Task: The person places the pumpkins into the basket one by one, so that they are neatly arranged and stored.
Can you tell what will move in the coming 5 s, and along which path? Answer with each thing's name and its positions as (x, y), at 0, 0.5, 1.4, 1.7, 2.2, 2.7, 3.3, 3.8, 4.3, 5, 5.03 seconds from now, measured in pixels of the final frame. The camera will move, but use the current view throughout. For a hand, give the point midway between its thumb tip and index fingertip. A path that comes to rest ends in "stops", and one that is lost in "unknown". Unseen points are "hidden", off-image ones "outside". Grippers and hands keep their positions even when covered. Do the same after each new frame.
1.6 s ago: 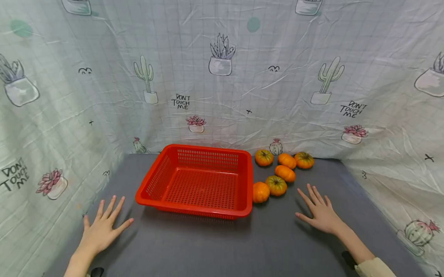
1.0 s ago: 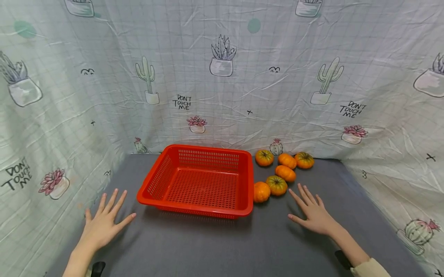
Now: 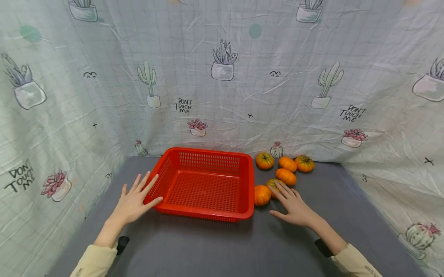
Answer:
small orange pumpkin: (262, 195) (262, 195) (262, 195) (262, 196) (267, 198) (269, 198) (269, 196) (267, 188) (260, 182) (253, 175) (253, 175)
right hand: (269, 200) (263, 197) (258, 195) (258, 196) (262, 198) (264, 199) (266, 195) (261, 188) (255, 181) (249, 174) (249, 174)

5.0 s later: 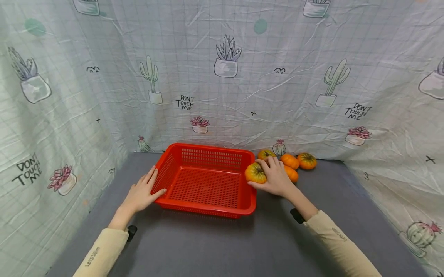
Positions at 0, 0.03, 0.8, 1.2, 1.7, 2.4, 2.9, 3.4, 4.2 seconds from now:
small orange pumpkin: (256, 174) (256, 174) (245, 170) (241, 166) (238, 164) (239, 163) (238, 164) (236, 168) (234, 178)
right hand: (252, 173) (251, 173) (241, 168) (236, 164) (233, 164) (233, 163) (233, 163) (232, 167) (234, 169)

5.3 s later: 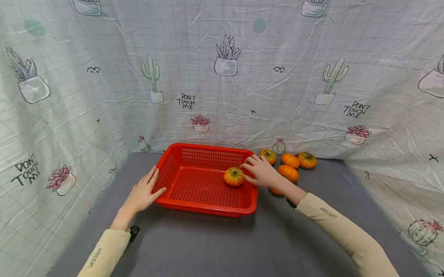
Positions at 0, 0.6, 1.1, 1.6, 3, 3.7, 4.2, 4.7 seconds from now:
right hand: (240, 173) (248, 179) (263, 179) (275, 181) (277, 184) (278, 186) (276, 187) (272, 185)

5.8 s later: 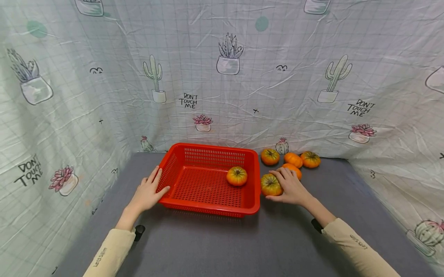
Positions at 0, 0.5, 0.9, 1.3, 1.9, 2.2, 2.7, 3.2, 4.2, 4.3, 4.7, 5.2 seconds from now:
green-orange pumpkin: (272, 185) (273, 181) (269, 178) (264, 178) (255, 179) (249, 182) (245, 182) (241, 182) (237, 186) (237, 186) (238, 191) (236, 197)
right hand: (267, 186) (269, 182) (266, 179) (260, 177) (250, 180) (245, 182) (240, 184) (236, 183) (231, 185) (231, 186) (234, 191) (234, 192)

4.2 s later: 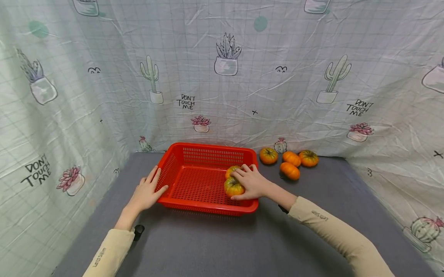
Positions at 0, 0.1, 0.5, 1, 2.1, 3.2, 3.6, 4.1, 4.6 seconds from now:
green-orange pumpkin: (235, 187) (235, 187) (236, 191) (234, 197) stops
right hand: (229, 186) (229, 187) (232, 193) (232, 193) (247, 188) (275, 182) (283, 178) (288, 175) (286, 175)

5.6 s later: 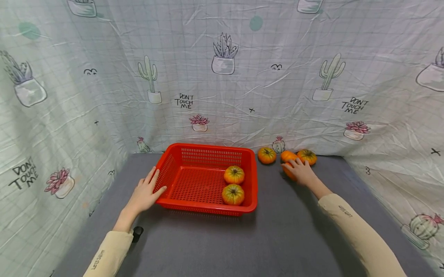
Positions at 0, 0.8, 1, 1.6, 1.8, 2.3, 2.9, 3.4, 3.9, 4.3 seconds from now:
small orange pumpkin: (292, 171) (296, 171) (297, 172) (299, 175) (298, 176) (295, 178) (285, 179) (275, 178) (268, 172) (266, 169)
right hand: (288, 173) (292, 174) (294, 175) (294, 176) (293, 177) (292, 179) (280, 179) (271, 179) (264, 173) (264, 170)

